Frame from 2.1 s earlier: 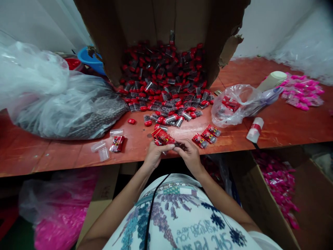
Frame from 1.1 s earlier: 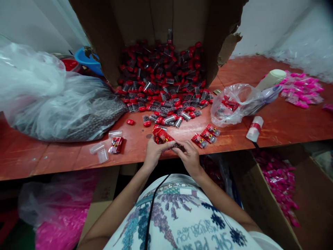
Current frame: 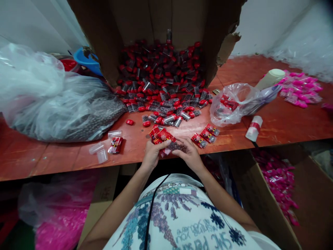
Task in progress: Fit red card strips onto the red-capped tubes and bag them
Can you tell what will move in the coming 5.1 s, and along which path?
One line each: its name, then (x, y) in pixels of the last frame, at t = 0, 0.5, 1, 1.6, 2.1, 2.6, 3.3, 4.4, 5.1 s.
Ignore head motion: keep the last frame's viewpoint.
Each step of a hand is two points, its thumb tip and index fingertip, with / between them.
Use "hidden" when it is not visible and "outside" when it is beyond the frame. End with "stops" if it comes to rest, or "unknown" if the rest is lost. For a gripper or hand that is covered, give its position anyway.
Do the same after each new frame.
stack of red printed card sleeves: (158, 135) (165, 141) (165, 143) (149, 143) (143, 143) (143, 142) (141, 140) (144, 139) (149, 138)
red-capped tube of dark beads: (175, 144) (178, 142) (196, 139) (197, 142) stops
red-capped tube of dark beads: (159, 129) (159, 129) (159, 129) (159, 129) (163, 137) (160, 144) (161, 144) (163, 143) (165, 141)
left hand: (172, 142)/(168, 138) (174, 144)/(172, 140) (172, 143)/(169, 137) (156, 139)/(153, 138) (146, 138)/(145, 137) (149, 135)/(147, 136) (149, 136)/(146, 137) (160, 143)/(155, 139) (165, 142)/(162, 139)
right hand: (175, 151)/(176, 138) (178, 148)/(177, 136) (192, 139)/(192, 133) (165, 133)/(161, 130) (166, 141)/(163, 134) (164, 148)/(162, 142) (166, 147)/(163, 142) (167, 149)/(164, 142) (171, 148)/(170, 140)

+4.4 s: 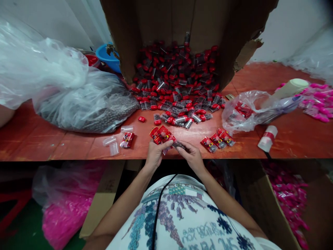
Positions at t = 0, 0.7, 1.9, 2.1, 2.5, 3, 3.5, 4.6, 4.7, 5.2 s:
stack of red printed card sleeves: (158, 136) (163, 136) (164, 142) (163, 141) (156, 140) (156, 139) (154, 136) (160, 137) (161, 137) (161, 134)
red-capped tube of dark beads: (176, 142) (177, 140) (214, 133) stops
red-capped tube of dark beads: hidden hidden hidden hidden (173, 123) (176, 129) (172, 141) (176, 143) (177, 143) (180, 144)
left hand: (173, 142)/(168, 137) (178, 141)/(175, 139) (173, 140)/(170, 138) (170, 139)/(167, 136) (160, 135)/(158, 134) (160, 132)/(157, 133) (164, 134)/(160, 133) (176, 144)/(171, 141) (176, 144)/(172, 142) (173, 137)/(169, 132)
right hand: (179, 149)/(177, 141) (183, 148)/(182, 140) (176, 142)/(173, 135) (174, 140)/(171, 134) (174, 123)/(179, 117) (180, 137)/(175, 133) (177, 149)/(175, 138) (180, 152)/(180, 139) (180, 152)/(180, 139) (182, 152)/(181, 143)

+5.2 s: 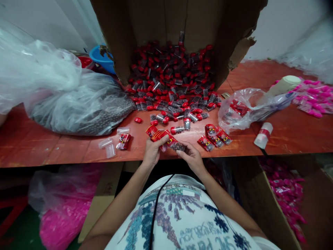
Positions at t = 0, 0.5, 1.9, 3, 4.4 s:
stack of red printed card sleeves: (157, 135) (160, 137) (170, 146) (152, 143) (156, 138)
red-capped tube of dark beads: (175, 144) (178, 145) (198, 141) stops
red-capped tube of dark beads: (177, 130) (177, 130) (177, 130) (173, 140) (169, 142)
left hand: (169, 138)/(165, 133) (174, 142)/(169, 140) (176, 143)/(174, 138) (158, 138)/(155, 138) (168, 140)/(165, 138)
right hand: (178, 152)/(178, 143) (179, 152)/(180, 142) (195, 148)/(194, 142) (174, 143)/(170, 136) (175, 147)/(173, 141)

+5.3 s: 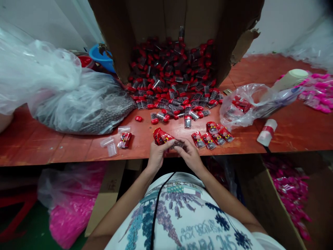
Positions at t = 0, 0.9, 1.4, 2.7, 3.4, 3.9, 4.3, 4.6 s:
stack of red printed card sleeves: (160, 137) (173, 139) (171, 141) (155, 138) (154, 135) (157, 136) (160, 137) (164, 139)
red-capped tube of dark beads: (173, 142) (186, 143) (198, 137) (197, 140) stops
red-capped tube of dark beads: (188, 121) (188, 121) (188, 121) (171, 141) (172, 141) (172, 141) (174, 140) (177, 144)
left hand: (174, 142)/(171, 140) (184, 144)/(182, 142) (177, 141)/(175, 136) (160, 133)/(158, 134) (166, 135)/(162, 134) (171, 141)/(166, 134) (174, 143)/(170, 135) (176, 146)/(172, 137)
right hand: (177, 147)/(176, 139) (186, 149)/(187, 142) (197, 141)/(197, 135) (173, 146)/(171, 138) (176, 144)/(174, 137) (177, 145)/(175, 138) (178, 146)/(178, 137) (178, 152)/(176, 138)

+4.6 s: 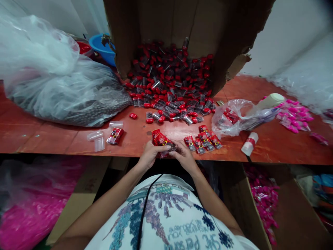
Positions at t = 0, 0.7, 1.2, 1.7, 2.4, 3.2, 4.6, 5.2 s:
stack of red printed card sleeves: (159, 139) (165, 145) (157, 140) (149, 139) (148, 136) (151, 134) (158, 139) (165, 141)
red-capped tube of dark beads: (171, 145) (205, 140) hidden hidden hidden hidden hidden hidden
red-capped tube of dark beads: hidden hidden hidden (181, 122) (163, 142) (164, 140) (169, 143) (175, 143)
left hand: (170, 147)/(167, 138) (170, 144)/(169, 137) (162, 137)/(159, 136) (154, 133)/(150, 133) (156, 131)/(153, 133) (163, 141)/(159, 136) (168, 145)/(166, 141) (175, 149)/(173, 143)
right hand: (171, 153)/(170, 140) (202, 143)/(204, 137) (172, 133)/(168, 129) (180, 125)/(179, 118) (168, 150)/(166, 140) (170, 149)/(171, 139) (171, 149)/(171, 141) (177, 148)/(178, 142)

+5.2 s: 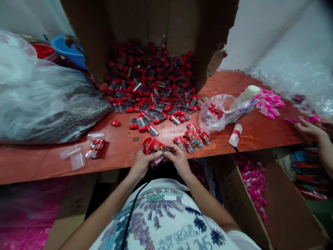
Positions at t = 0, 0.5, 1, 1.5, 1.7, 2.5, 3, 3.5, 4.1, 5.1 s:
stack of red printed card sleeves: (150, 147) (167, 148) (185, 149) (215, 164) (210, 163) (151, 151) (125, 152) (132, 150) (135, 150) (135, 145)
red-capped tube of dark beads: (162, 147) (174, 146) hidden hidden hidden hidden hidden hidden hidden hidden
red-capped tube of dark beads: (152, 130) (152, 130) (152, 130) (152, 130) (152, 130) (152, 130) (154, 135) (157, 151) stops
left hand: (162, 154)/(160, 148) (176, 151)/(173, 145) (193, 155)/(189, 146) (215, 174)/(220, 162) (216, 174)/(215, 160) (158, 151)/(155, 147) (132, 147)/(128, 146) (139, 142)/(135, 143) (144, 143)/(139, 143) (150, 151)/(144, 144)
right hand: (165, 153)/(165, 146) (188, 144)/(194, 133) (194, 145)/(194, 135) (228, 177)/(227, 168) (236, 178)/(233, 173) (163, 153)/(161, 156) (152, 139)/(151, 131) (154, 158)/(155, 147) (156, 157)/(156, 145) (155, 157)/(157, 153)

